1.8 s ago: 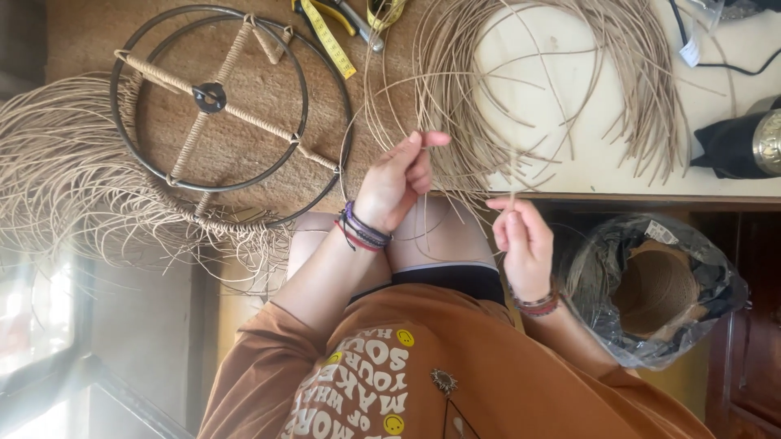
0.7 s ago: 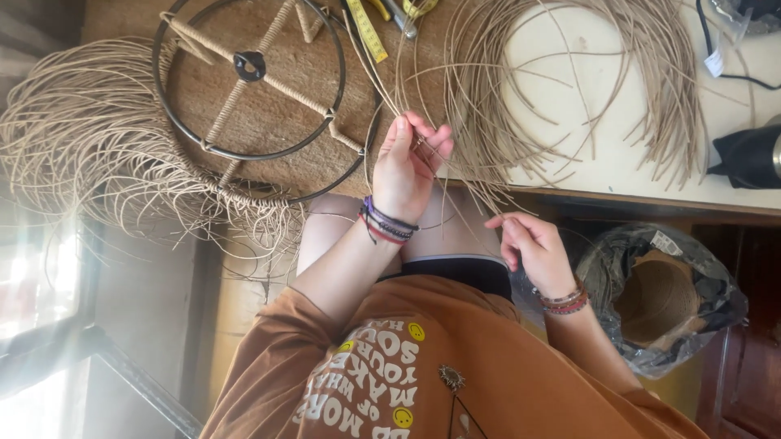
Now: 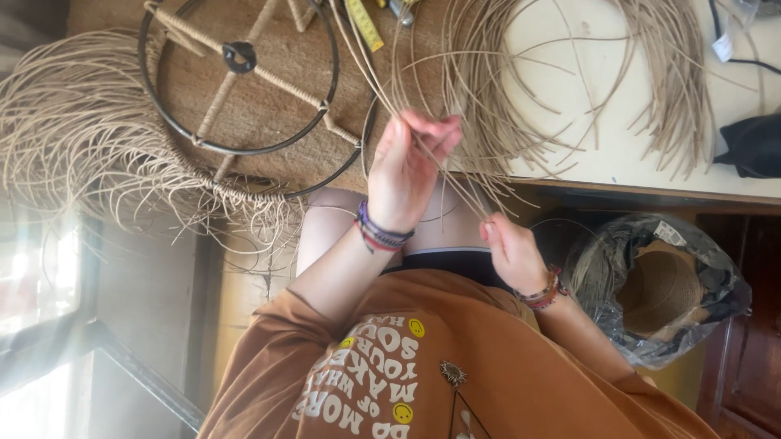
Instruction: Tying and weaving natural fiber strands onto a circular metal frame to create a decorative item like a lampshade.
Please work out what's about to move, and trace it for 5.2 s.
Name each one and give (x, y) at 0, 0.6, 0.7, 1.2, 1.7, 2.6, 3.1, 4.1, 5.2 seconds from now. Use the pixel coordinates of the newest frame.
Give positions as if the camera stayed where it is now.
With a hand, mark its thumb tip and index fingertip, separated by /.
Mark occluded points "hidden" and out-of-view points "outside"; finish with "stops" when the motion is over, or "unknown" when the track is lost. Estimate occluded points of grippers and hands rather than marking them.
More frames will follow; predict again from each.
tan fiber strand: (483, 219) (372, 245) (373, 249) (331, 211) (316, 194) (300, 205) (310, 210) (288, 209) hidden
left hand: (398, 131)/(422, 137) (327, 218)/(291, 183) (329, 206)/(305, 186) (333, 239)/(340, 236) (259, 165)/(265, 149) (285, 217)/(309, 213) (216, 171)/(243, 198) (255, 237)/(273, 262) (320, 238)/(327, 230)
right hand: (491, 226)/(483, 238) (307, 181)/(312, 180) (301, 185)/(305, 187) (337, 220)/(328, 219) (337, 198)/(330, 193) (324, 209)/(318, 211) (330, 204)/(349, 216) (298, 204)/(287, 189) (409, 133)/(415, 133)

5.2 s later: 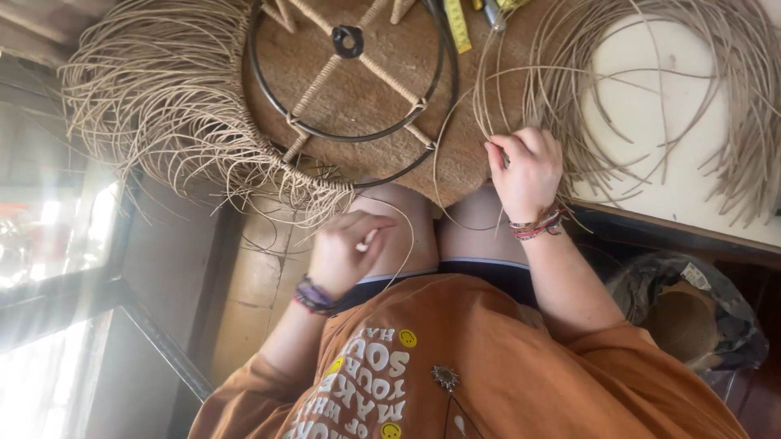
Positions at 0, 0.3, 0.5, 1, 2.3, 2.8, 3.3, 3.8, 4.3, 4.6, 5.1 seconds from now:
tan fiber strand: (481, 98) (491, 135) (531, 197) (515, 260) (540, 238) (510, 219) (482, 261) (403, 235) (404, 206) (413, 191) (398, 193)
left hand: (388, 231)/(396, 224) (474, 155)/(498, 141) (475, 135)/(496, 137) (470, 126)/(485, 139) (519, 179)/(541, 179) (467, 100)/(478, 100) (397, 218)/(427, 240) (381, 201)/(357, 165) (415, 246)/(413, 246) (410, 165)/(405, 166) (385, 217)/(384, 186)
right hand: (487, 139)/(494, 140) (528, 189)/(524, 183) (621, 202)/(610, 201) (631, 230)/(623, 225) (543, 241)/(535, 244) (517, 250)/(510, 264) (522, 254)/(502, 259) (377, 177)/(377, 177) (417, 225)/(398, 206) (420, 190)/(417, 170) (411, 201)/(404, 207)

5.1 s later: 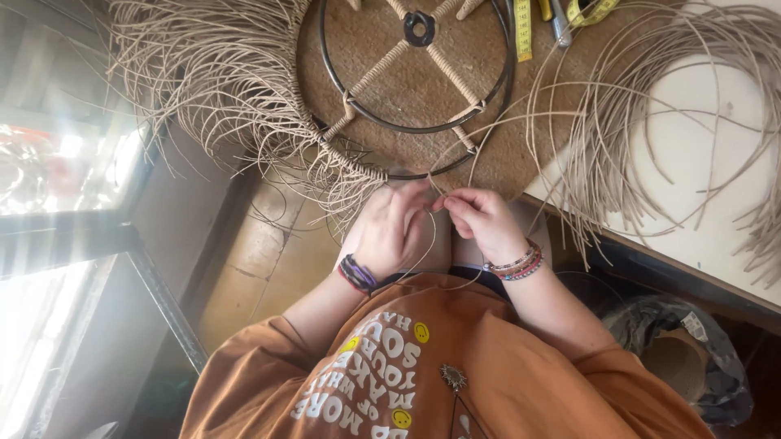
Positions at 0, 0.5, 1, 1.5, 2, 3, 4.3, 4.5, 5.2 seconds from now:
tan fiber strand: (437, 190) (415, 187) (411, 190) (411, 185) (395, 186) hidden hidden hidden hidden
tan fiber strand: hidden hidden hidden hidden hidden (570, 149) (546, 145) (547, 244) (543, 326)
left hand: (422, 212)/(429, 180) (389, 193)/(419, 199) (329, 115)/(345, 150) (320, 124)/(344, 166) (354, 195)/(362, 229) (425, 228)/(420, 254) (543, 134)/(555, 147) (479, 176)/(496, 192) (527, 230)/(548, 241)
right hand: (446, 200)/(438, 205) (427, 202)/(420, 199) (427, 196)/(438, 210) (422, 196)/(423, 207) (400, 179)/(399, 159) (566, 159)/(566, 155) (611, 223)/(572, 189) (626, 242)/(605, 245) (629, 288)/(605, 285)

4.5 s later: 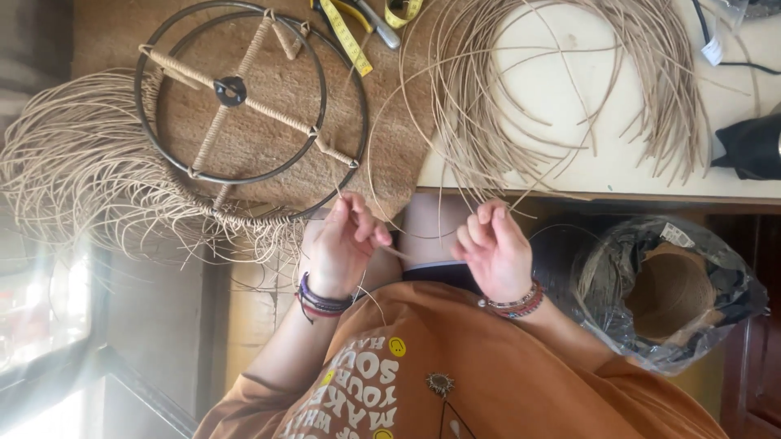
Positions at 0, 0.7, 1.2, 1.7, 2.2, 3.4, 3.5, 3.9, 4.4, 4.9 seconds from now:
tan fiber strand: (427, 237) (460, 311) (474, 285) (499, 251) (488, 238) (377, 320) (351, 281) (345, 252) (331, 219) (302, 227)
left hand: (338, 201)/(361, 209) (406, 231)/(428, 234) (346, 161)/(371, 169) (480, 199)/(502, 194) (391, 121)/(408, 126) (312, 242)/(297, 217) (311, 245)/(291, 217) (323, 226)/(322, 228) (319, 203)/(324, 207) (270, 258)/(280, 230)
right hand: (499, 206)/(482, 217) (524, 245)/(505, 251) (578, 244)/(562, 245) (506, 260)/(495, 263) (507, 254)/(491, 255) (383, 249)/(364, 251) (328, 219)/(313, 209) (325, 229)/(328, 195) (337, 226)/(337, 220) (322, 232)/(315, 234)

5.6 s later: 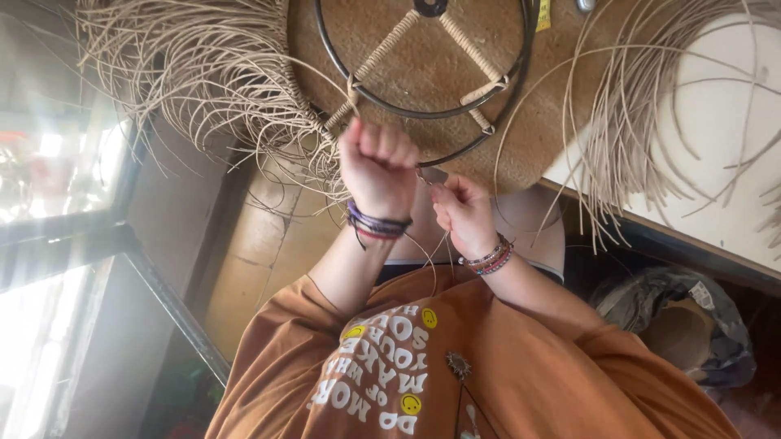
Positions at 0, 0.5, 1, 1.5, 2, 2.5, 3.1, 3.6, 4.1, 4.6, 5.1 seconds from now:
tan fiber strand: (423, 179) (417, 172) (412, 190) (393, 214) hidden hidden hidden hidden hidden hidden hidden
tan fiber strand: hidden hidden hidden hidden (579, 132) (575, 159) (594, 244) (575, 298) (577, 259) (559, 255) (547, 254)
left hand: (353, 119)/(366, 163) (322, 102)/(338, 137) (395, 225)/(395, 252) (372, 200)/(361, 223) (408, 217)/(414, 218) (565, 180)/(576, 187) (498, 153)/(520, 169) (479, 157)/(502, 177) (567, 210)/(587, 198) (551, 198)/(574, 202) (496, 122)/(520, 112)
right hand: (434, 185)/(442, 200) (432, 184)/(443, 201) (437, 194)/(433, 175) (397, 177)/(411, 171) (556, 162)/(556, 156) (569, 167)/(574, 162) (712, 260)/(727, 260) (684, 265)/(678, 260) (578, 266)/(575, 261) (572, 257)/(561, 253) (552, 281)/(545, 292)

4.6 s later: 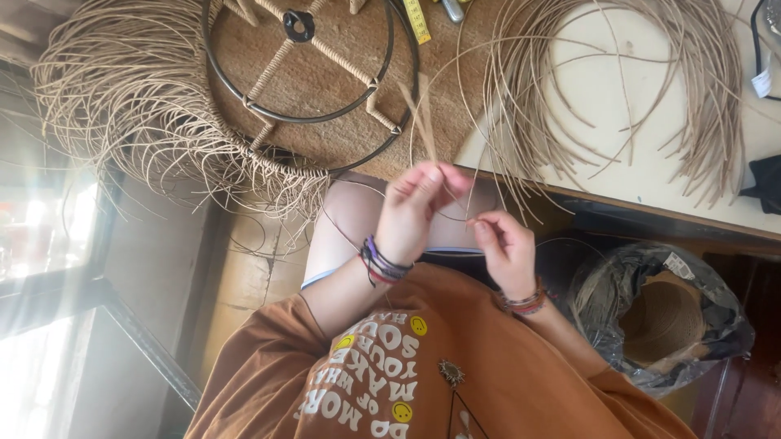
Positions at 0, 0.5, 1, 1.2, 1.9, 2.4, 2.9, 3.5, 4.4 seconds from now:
tan fiber strand: (464, 221) (453, 222) (419, 270) (394, 274) (371, 200) (361, 174) (349, 188) (340, 174) (379, 211)
left hand: (438, 168)/(459, 169) (373, 111)/(392, 100) (356, 218)/(393, 217) (356, 210)/(336, 166) (385, 234)/(380, 240) (348, 147)/(337, 129) (333, 251)/(323, 188) (234, 127)/(256, 158) (369, 226)/(359, 228)
right hand: (481, 222)/(473, 222) (473, 250)/(472, 262) (484, 240)/(466, 240) (435, 196)/(415, 191) (381, 201)/(367, 199) (373, 180)/(368, 175) (358, 189)/(349, 192) (362, 188)/(374, 199) (376, 178)/(360, 170)

